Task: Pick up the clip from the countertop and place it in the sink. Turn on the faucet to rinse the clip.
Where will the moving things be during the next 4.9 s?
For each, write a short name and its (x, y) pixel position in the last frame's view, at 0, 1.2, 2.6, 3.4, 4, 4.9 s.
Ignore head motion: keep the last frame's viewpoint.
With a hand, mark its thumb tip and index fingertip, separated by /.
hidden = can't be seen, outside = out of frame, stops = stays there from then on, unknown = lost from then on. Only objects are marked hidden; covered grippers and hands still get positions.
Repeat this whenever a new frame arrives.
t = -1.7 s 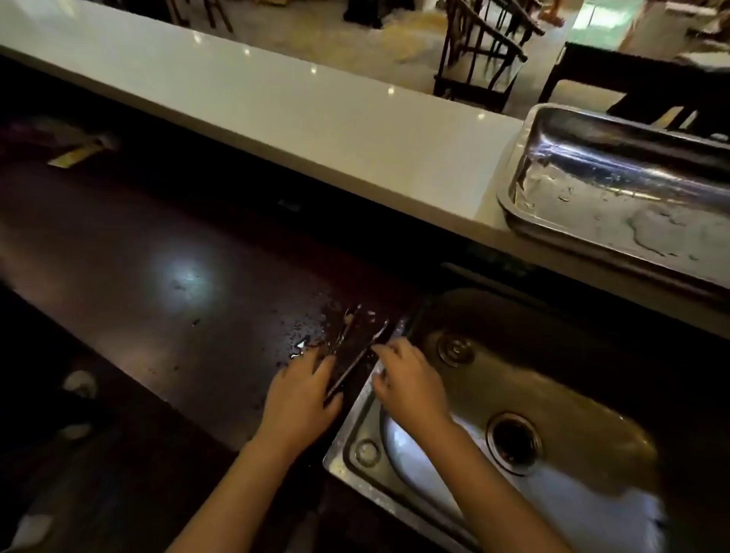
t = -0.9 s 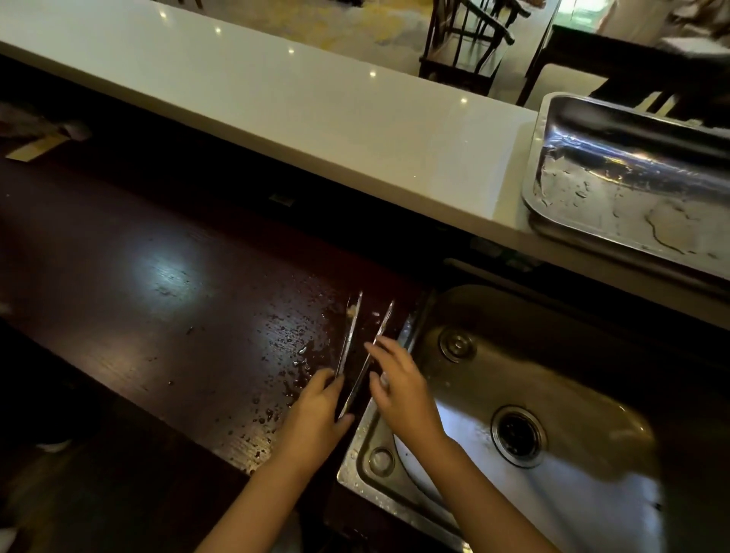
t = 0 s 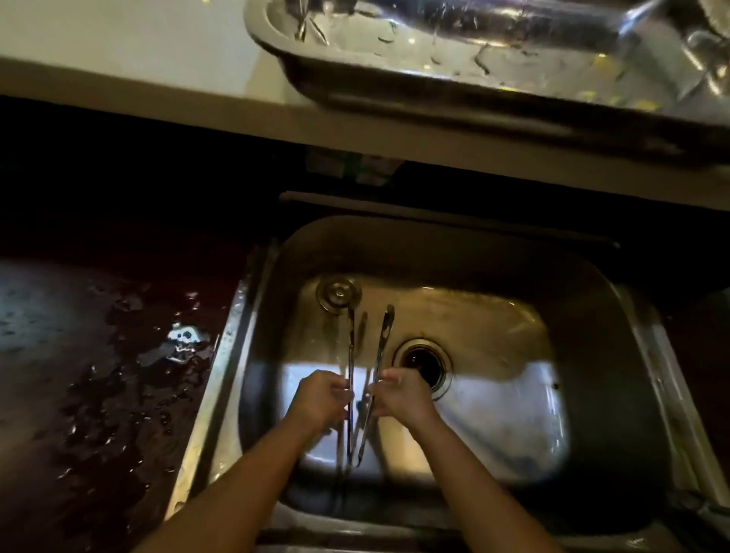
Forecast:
metal tongs (clip): (363, 385) (380, 385) (380, 385) (380, 385) (375, 387) (491, 423)
metal faucet lever: hidden (723, 515) outside (726, 492) stops
left hand: (348, 393)/(353, 398) (461, 427)/(447, 397) (564, 513)/(546, 461) (395, 409)/(390, 382) (368, 410)/(362, 397) (500, 434)/(502, 429)
right hand: (370, 387)/(364, 385) (489, 414)/(484, 399) (666, 509)/outside (413, 396)/(411, 372) (388, 399)/(382, 380) (500, 398)/(481, 402)

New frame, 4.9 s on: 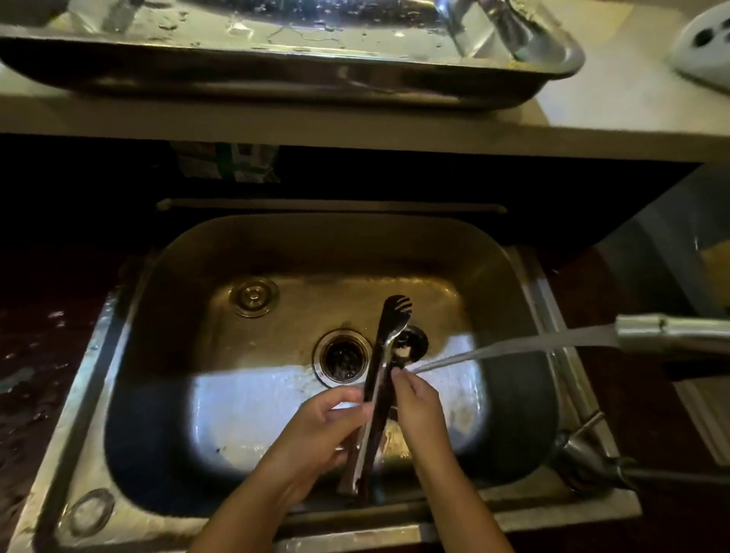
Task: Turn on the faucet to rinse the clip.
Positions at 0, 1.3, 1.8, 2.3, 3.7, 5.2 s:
metal tongs (clip): (376, 397) (416, 374) (413, 381) (367, 402) (397, 416) (430, 362)
left hand: (374, 405)/(380, 401) (402, 394)/(409, 388) (402, 400)/(407, 398) (355, 404)/(366, 395) (379, 426)/(395, 426) (413, 383)/(433, 372)
right hand: (390, 372)/(373, 379) (449, 389)/(427, 357) (474, 349)/(482, 316) (422, 378)/(424, 364) (461, 394)/(436, 363) (466, 330)/(459, 331)

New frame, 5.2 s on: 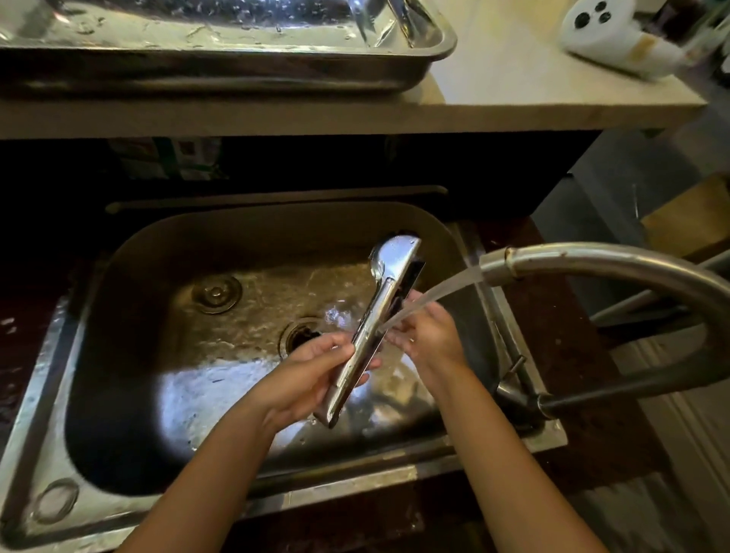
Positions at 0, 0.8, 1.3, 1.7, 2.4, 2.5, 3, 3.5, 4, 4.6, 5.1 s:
metal tongs (clip): (371, 328) (380, 323) (382, 365) (356, 378) (355, 361) (353, 361) (346, 362) (361, 347) (373, 337) (370, 346) (385, 341)
left hand: (355, 349)/(374, 337) (369, 347)/(384, 349) (370, 388)/(385, 386) (337, 405)/(353, 408) (339, 380)/(352, 381) (338, 385)/(346, 375) (333, 386)/(337, 364) (387, 325)/(394, 324) (384, 329)/(397, 333) (354, 383)/(358, 350) (376, 354)/(387, 360)
right hand: (402, 297)/(393, 298) (381, 289)/(388, 280) (415, 282)/(412, 291) (386, 278)/(399, 291) (392, 312)/(390, 305) (392, 314)/(388, 307) (391, 294)/(389, 309) (392, 305)/(397, 298) (404, 284)/(400, 281) (403, 304)/(412, 299) (412, 289)/(412, 280)

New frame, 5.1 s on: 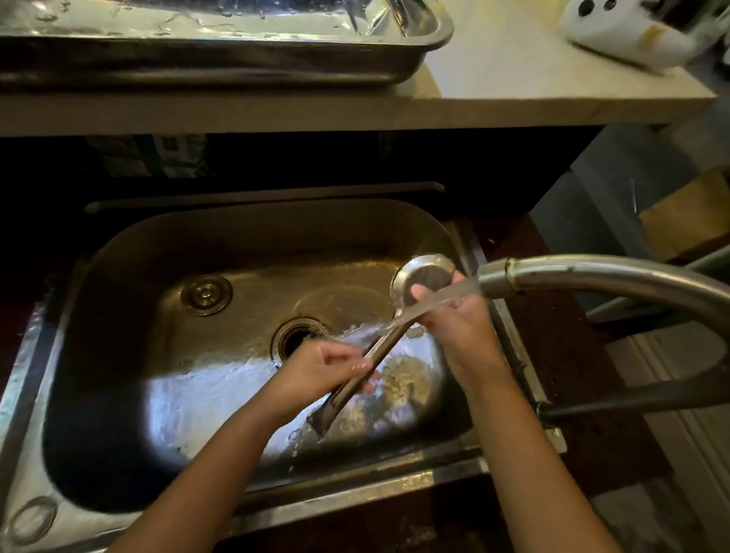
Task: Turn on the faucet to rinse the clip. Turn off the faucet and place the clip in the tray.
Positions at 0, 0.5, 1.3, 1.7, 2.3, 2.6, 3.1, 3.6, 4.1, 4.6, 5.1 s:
metal tongs (clip): (379, 348) (379, 329) (379, 299) (377, 300) (351, 323) (317, 343) (279, 405) (268, 387) (166, 292) hidden outside
metal faucet lever: hidden hidden (523, 364) (515, 388) (509, 395) (509, 395) (509, 395) (509, 395) (509, 395) hidden hidden
left hand: (370, 361)/(381, 368) (359, 354)/(373, 358) (378, 331)/(391, 331) (378, 329)/(389, 333) (355, 361)/(350, 342) (296, 346)/(316, 343) (276, 391)/(284, 399) (255, 380)/(267, 386) (145, 347)/(149, 309) unknown
right hand: (407, 294)/(407, 285) (402, 272)/(406, 257) (468, 380)/(495, 337) (439, 425)/(461, 375) (339, 332)/(349, 326) (316, 330)/(311, 334) (282, 383)/(285, 393) (267, 367)/(265, 374) (176, 331)/(164, 261) unknown

